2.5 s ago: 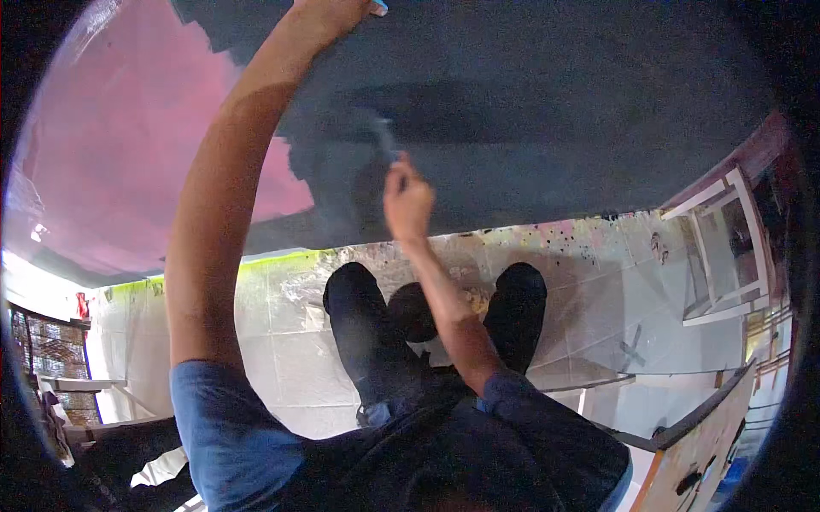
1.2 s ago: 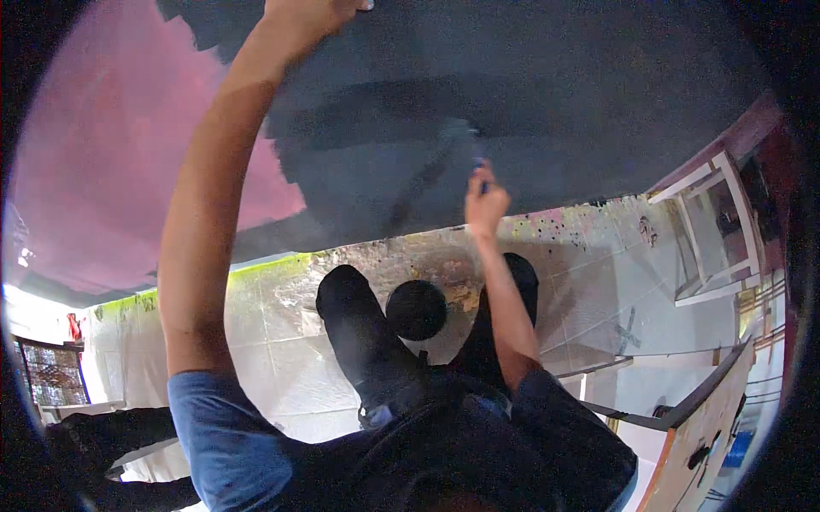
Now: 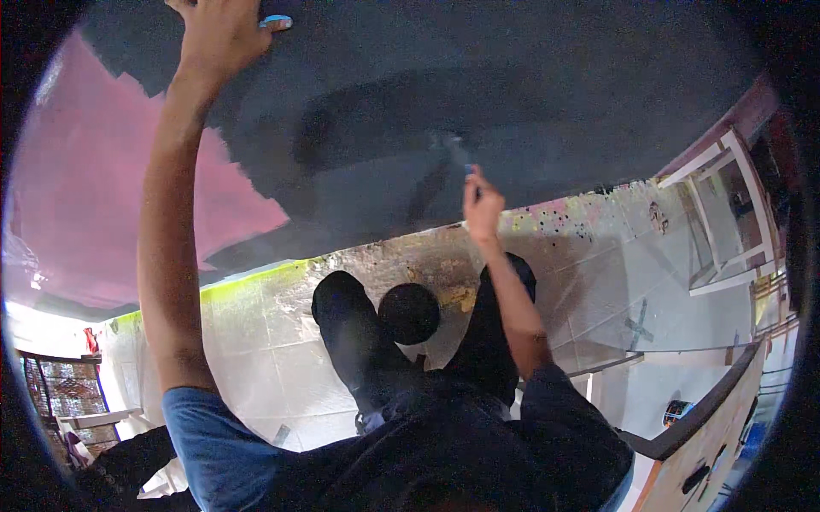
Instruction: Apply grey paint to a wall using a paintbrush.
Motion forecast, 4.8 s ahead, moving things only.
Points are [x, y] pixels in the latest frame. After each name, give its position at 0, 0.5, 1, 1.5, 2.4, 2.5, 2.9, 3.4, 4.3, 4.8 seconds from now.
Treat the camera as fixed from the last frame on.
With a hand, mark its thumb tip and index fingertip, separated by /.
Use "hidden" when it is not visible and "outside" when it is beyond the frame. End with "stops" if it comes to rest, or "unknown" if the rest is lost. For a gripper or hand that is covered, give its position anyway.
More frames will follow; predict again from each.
paintbrush with blue handle: [460, 156] [497, 154] [283, 196] [528, 160] [287, 208] [301, 200] [484, 174] [349, 179] [539, 151] [407, 188]
left hand: [278, 25]/outside [273, 33]/outside [323, 15]/outside [291, 17]/outside [308, 12]/outside unknown
right hand: [471, 180]/[473, 171] [491, 175]/[491, 176] [299, 229]/[299, 224] [520, 189]/[521, 179] [303, 235]/[302, 221] [310, 227]/[310, 214] [477, 195]/[475, 190] [348, 208]/[352, 192] [538, 174]/[543, 166] [409, 216]/[412, 205]

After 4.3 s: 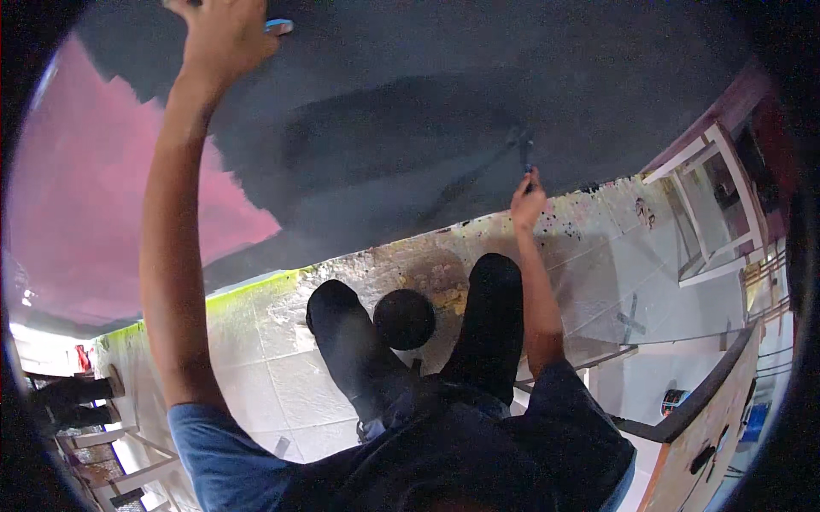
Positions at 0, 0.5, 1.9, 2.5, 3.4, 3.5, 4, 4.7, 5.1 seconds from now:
paintbrush with blue handle: [527, 152] [397, 194] [488, 148] [571, 139] [589, 154] [579, 152] [412, 191] [594, 161] [451, 170]
left hand: [277, 33]/outside [271, 6]/outside [237, 12]/outside [238, 11]/outside [234, 16]/outside [235, 15]/outside [233, 28]/outside [238, 15]/outside [241, 13]/outside
right hand: [526, 175]/[531, 167] [400, 221]/[402, 210] [506, 173]/[502, 172] [572, 157]/[570, 161] [587, 168]/[586, 167] [577, 169]/[573, 172] [436, 218]/[434, 207] [585, 175]/[584, 175] [451, 197]/[452, 188]

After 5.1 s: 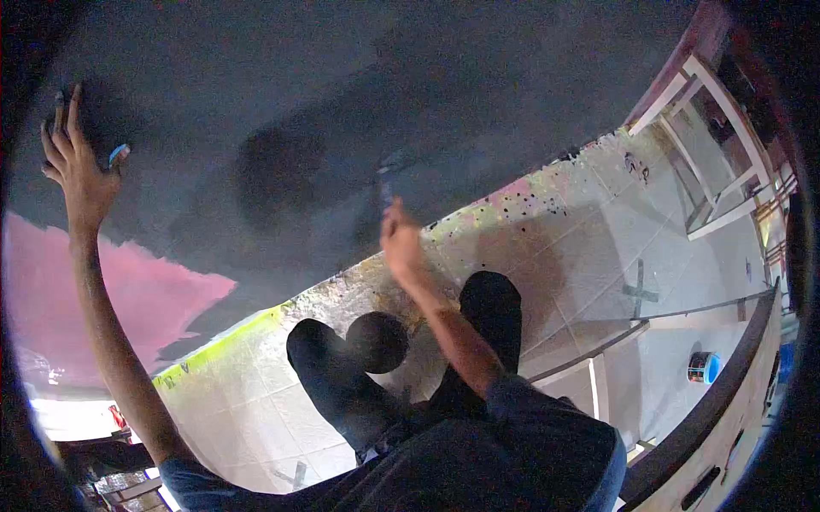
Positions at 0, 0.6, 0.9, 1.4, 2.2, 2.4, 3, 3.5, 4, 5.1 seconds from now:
paintbrush with blue handle: [387, 186] [453, 168] [525, 141] [279, 257] [452, 92] [287, 160] [395, 96] [338, 116] [276, 173] [221, 207]
left hand: [116, 128]/[84, 84] [126, 123]/[89, 79] [119, 129]/[83, 86] [130, 120]/[88, 73] [133, 119]/[90, 68] unknown
right hand: [392, 215]/[392, 204] [463, 188]/[464, 183] [520, 166]/[525, 157] [306, 271]/[305, 258] [453, 132]/[461, 112] [307, 202]/[302, 171] [417, 145]/[414, 115] [345, 165]/[349, 128] [305, 214]/[294, 182] [240, 223]/[250, 217]

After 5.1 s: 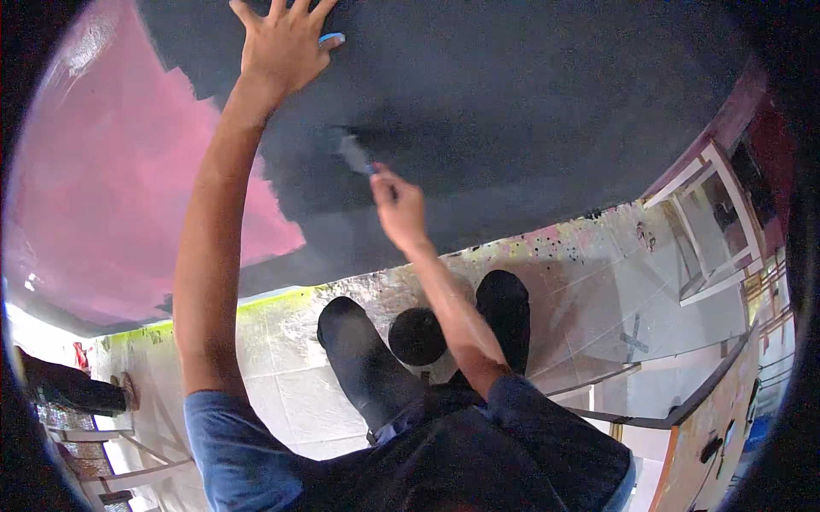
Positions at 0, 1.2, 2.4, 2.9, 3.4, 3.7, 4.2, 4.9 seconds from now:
paintbrush with blue handle: [359, 157] [392, 135] [398, 170] [499, 161] [325, 201] [504, 169] [531, 167] [519, 159]
right hand: [378, 177]/[379, 178] [406, 156]/[407, 150] [411, 192]/[410, 190] [489, 191]/[497, 178] [349, 229]/[348, 218] [515, 189]/[513, 181] [526, 192]/[526, 193] [535, 174]/[534, 171]

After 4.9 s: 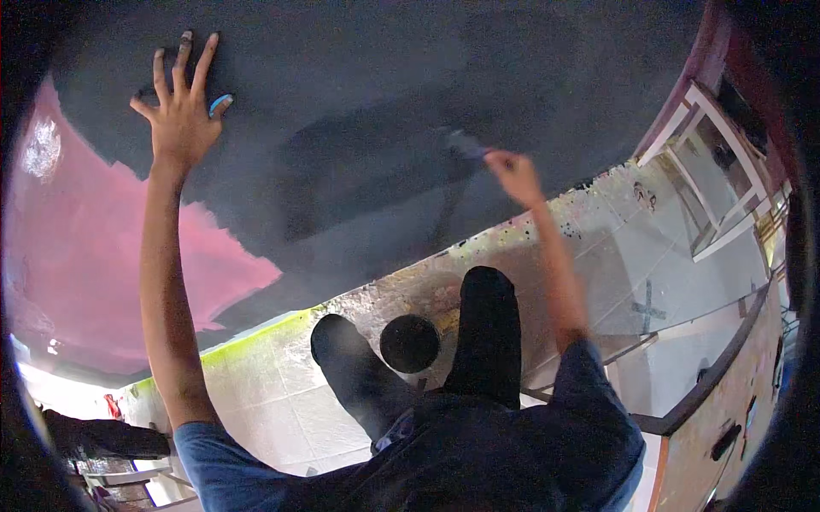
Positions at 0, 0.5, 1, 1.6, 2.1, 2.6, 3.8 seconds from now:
paintbrush with blue handle: [469, 147] [577, 113] [390, 171] [522, 93] [327, 206] [647, 247] [729, 343]
left hand: [229, 86]/[221, 38] [239, 80]/[232, 28] [232, 87]/[226, 36] [227, 91]/[223, 37] [222, 128]/[214, 76] unknown
right hand: [489, 159]/[489, 156] [580, 127]/[584, 133] [426, 192]/[425, 181] [527, 119]/[527, 120] [348, 243]/[349, 227] [680, 299]/[667, 291] [744, 394]/[723, 383]

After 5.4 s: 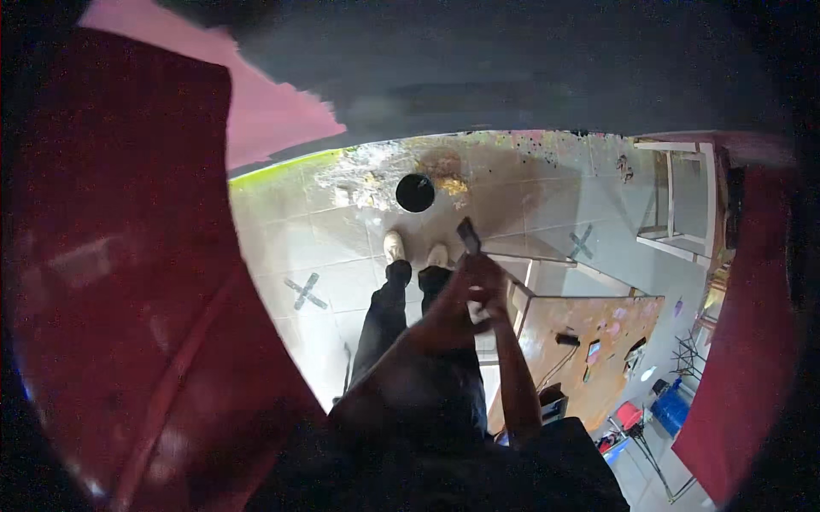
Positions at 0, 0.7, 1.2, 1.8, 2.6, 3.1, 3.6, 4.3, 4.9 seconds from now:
paintbrush with blue handle: [470, 239] [412, 198] [412, 196] [410, 204] [400, 209] [405, 212] [412, 208] [414, 199] [452, 167]
left hand: [478, 310]/[474, 276] [408, 272]/[400, 267] [408, 270]/[403, 264] [410, 281]/[407, 275] [401, 283]/[396, 278] [407, 289]/[401, 283] [410, 284]/[405, 278] [404, 286]/[400, 280] [399, 211]/[395, 201]
right hand: [474, 273]/[476, 268] [408, 209]/[410, 211] [404, 208]/[406, 211] [418, 209]/[418, 217] [396, 215]/[397, 216] [401, 217]/[404, 218] [417, 211]/[421, 214] [422, 208]/[424, 212] [458, 186]/[459, 186]

